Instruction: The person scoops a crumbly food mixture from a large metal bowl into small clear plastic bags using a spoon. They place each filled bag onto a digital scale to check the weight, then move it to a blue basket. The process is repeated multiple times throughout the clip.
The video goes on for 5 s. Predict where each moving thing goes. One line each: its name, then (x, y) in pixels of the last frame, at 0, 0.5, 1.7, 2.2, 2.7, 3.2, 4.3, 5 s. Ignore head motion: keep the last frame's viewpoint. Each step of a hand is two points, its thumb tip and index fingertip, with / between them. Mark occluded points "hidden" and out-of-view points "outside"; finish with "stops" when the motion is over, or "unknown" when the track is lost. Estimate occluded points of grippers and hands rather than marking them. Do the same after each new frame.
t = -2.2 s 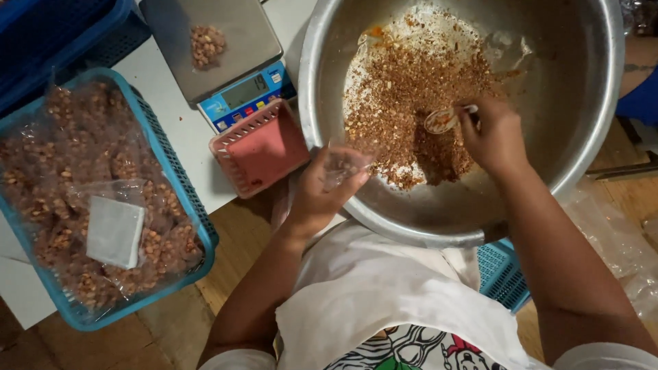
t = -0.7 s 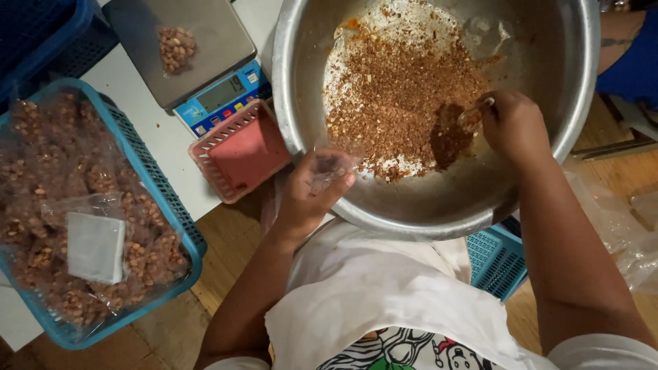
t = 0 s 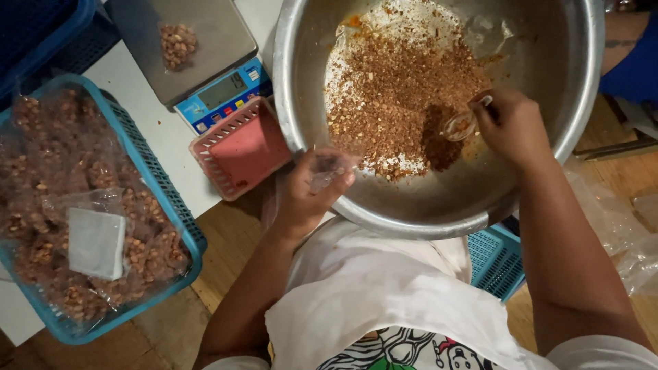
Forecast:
white plastic soup spoon: (467, 120) (446, 129) (423, 129) (418, 133) (415, 146) (392, 159) (426, 138) (387, 164)
right hand: (474, 108)/(471, 105) (451, 123)/(450, 115) (433, 131)/(427, 122) (425, 137)/(421, 131) (418, 140)/(415, 136) (384, 152)/(392, 150) (423, 126)/(424, 123) (380, 158)/(387, 156)

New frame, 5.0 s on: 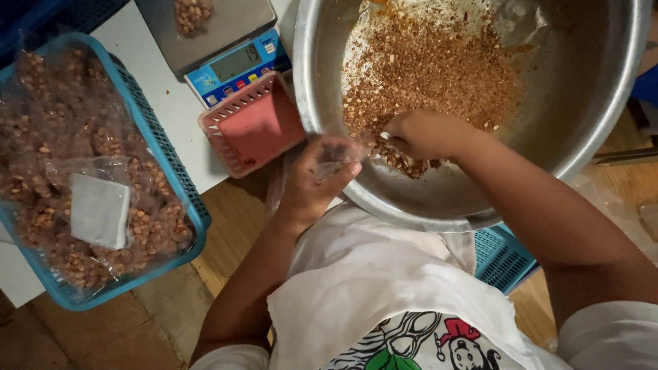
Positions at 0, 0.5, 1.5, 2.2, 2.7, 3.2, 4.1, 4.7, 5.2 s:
white plastic soup spoon: (401, 152) (393, 167) (379, 114) (472, 110) (414, 144) (403, 158) (402, 133) (384, 148) (386, 148)
small clear plastic bag: (336, 157) (331, 159) (333, 165) (378, 160) (365, 155) (356, 157) (353, 157) (351, 156) (344, 158)
left hand: (359, 165)/(352, 146) (356, 165)/(349, 144) (367, 172)/(359, 151) (396, 175)/(393, 157) (381, 168)/(382, 140) (373, 168)/(366, 140) (369, 169)/(366, 144) (368, 168)/(365, 142) (360, 168)/(359, 143)
right hand: (394, 146)/(401, 144) (373, 158)/(378, 160) (380, 84)/(373, 84) (502, 125)/(485, 130) (409, 136)/(412, 131) (402, 142)/(405, 141) (398, 132)/(401, 126) (374, 146)/(376, 140) (382, 122)/(381, 128)

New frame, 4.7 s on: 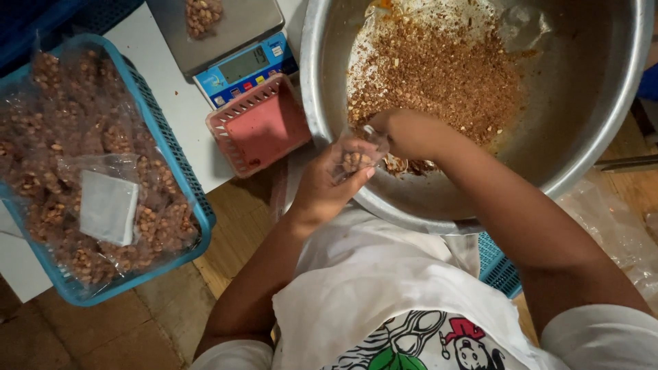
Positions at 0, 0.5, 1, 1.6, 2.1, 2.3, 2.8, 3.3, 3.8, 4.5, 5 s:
white plastic soup spoon: (389, 150) (390, 149) (411, 140) (424, 144) (414, 160) (399, 165) (415, 131) (478, 136) (466, 140) (468, 135) (429, 143)
small clear plastic bag: (357, 156) (350, 158) (359, 158) (356, 158) (360, 158) (357, 160) (361, 165) (393, 163) (385, 162) (382, 163) (378, 164)
left hand: (373, 168)/(370, 142) (365, 168)/(364, 143) (374, 166)/(372, 142) (373, 168)/(365, 143) (375, 167)/(374, 142) (375, 168)/(372, 143) (380, 177)/(380, 154) (402, 184)/(404, 152) (397, 177)/(396, 145) (398, 178)/(397, 148) (391, 176)/(393, 149)
right hand: (379, 147)/(381, 142) (387, 123)/(386, 129) (410, 131)/(414, 127) (426, 130)/(428, 131) (405, 147)/(409, 146) (391, 151)/(398, 150) (430, 101)/(420, 108) (514, 163)/(498, 154) (467, 131)/(475, 133) (472, 130)/(475, 125) (432, 142)/(433, 131)

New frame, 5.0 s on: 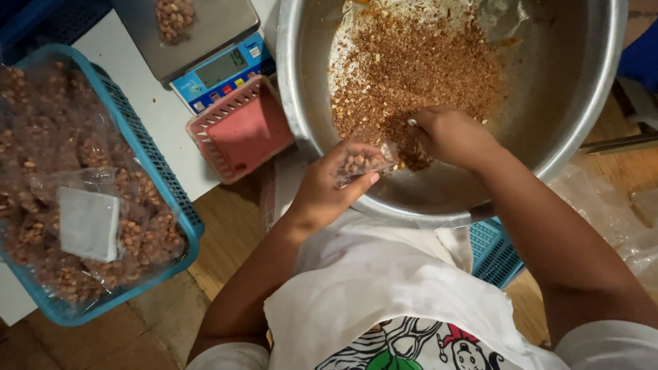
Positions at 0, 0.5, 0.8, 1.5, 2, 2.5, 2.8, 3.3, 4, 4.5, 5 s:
white plastic soup spoon: (414, 137) (399, 150) (383, 151) (376, 164) (400, 118) (467, 105) (441, 94) (421, 113) (434, 90) (431, 93) (412, 104)
small clear plastic bag: (362, 161) (358, 162) (358, 161) (352, 163) (358, 168) (374, 163) (336, 149) stops
left hand: (376, 174)/(377, 145) (373, 175)/(372, 148) (373, 176)/(371, 149) (370, 174)/(366, 147) (375, 181)/(373, 156) (388, 180)/(387, 157) (363, 160)/(356, 132) (360, 159)/(353, 132) (356, 158)/(351, 131) stops
right hand: (417, 136)/(418, 124) (392, 143)/(400, 141) (387, 156)/(383, 147) (360, 139)/(361, 145) (413, 90)/(409, 96) (511, 122)/(498, 129) (456, 92)/(451, 81) (429, 130)/(429, 121) (449, 100)/(441, 89) (446, 100)/(441, 89) (431, 115)/(423, 99)

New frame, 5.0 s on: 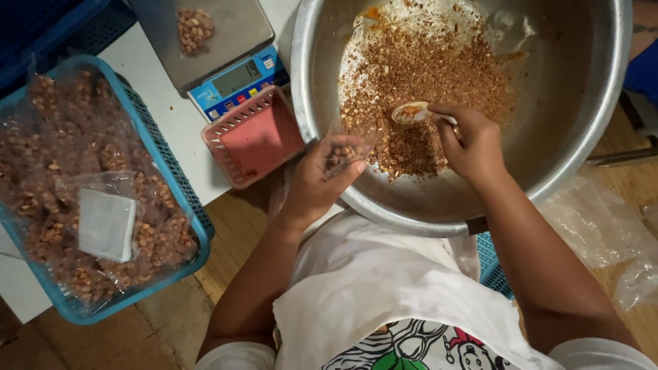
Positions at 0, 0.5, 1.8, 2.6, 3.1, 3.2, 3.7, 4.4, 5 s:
white plastic soup spoon: (419, 113) (407, 135) (390, 147) (388, 153) (404, 143) (400, 145) (377, 161) (416, 135) (399, 157)
right hand: (438, 124)/(430, 109) (426, 145)/(415, 133) (396, 139)/(395, 134) (399, 124)/(390, 129) (405, 133)/(407, 127) (399, 134)/(405, 129) (376, 146)/(378, 144) (424, 131)/(427, 130) (397, 143)/(399, 139)

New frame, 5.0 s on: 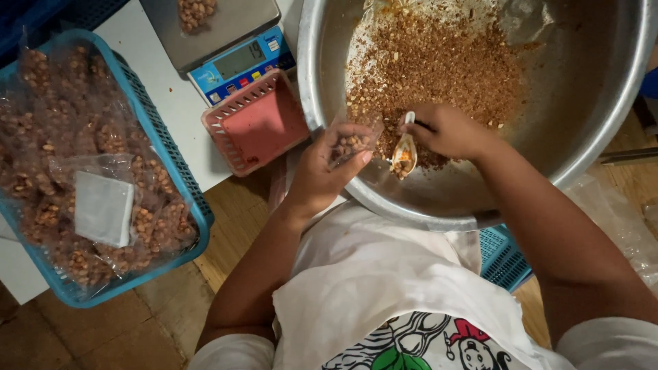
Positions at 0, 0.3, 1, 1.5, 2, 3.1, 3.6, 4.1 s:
white plastic soup spoon: (406, 148) (402, 143) (515, 99) (451, 103) (458, 114) (420, 97) (426, 123) (413, 138)
small clear plastic bag: (352, 143) (353, 144) (400, 151) (353, 129) (354, 132) (349, 129) stops
left hand: (368, 155)/(367, 130) (370, 155)/(368, 129) (414, 172)/(418, 144) (379, 143)/(371, 110) (378, 142)/(374, 113) (370, 140)/(366, 111) (370, 143)/(367, 113) (367, 142)/(365, 116)
right hand: (405, 133)/(407, 130) (406, 122)/(406, 125) (554, 122)/(534, 118) (471, 113)/(469, 99) (479, 111)/(478, 103) (439, 113)/(431, 99) (442, 119)/(438, 107) (424, 132)/(418, 125)

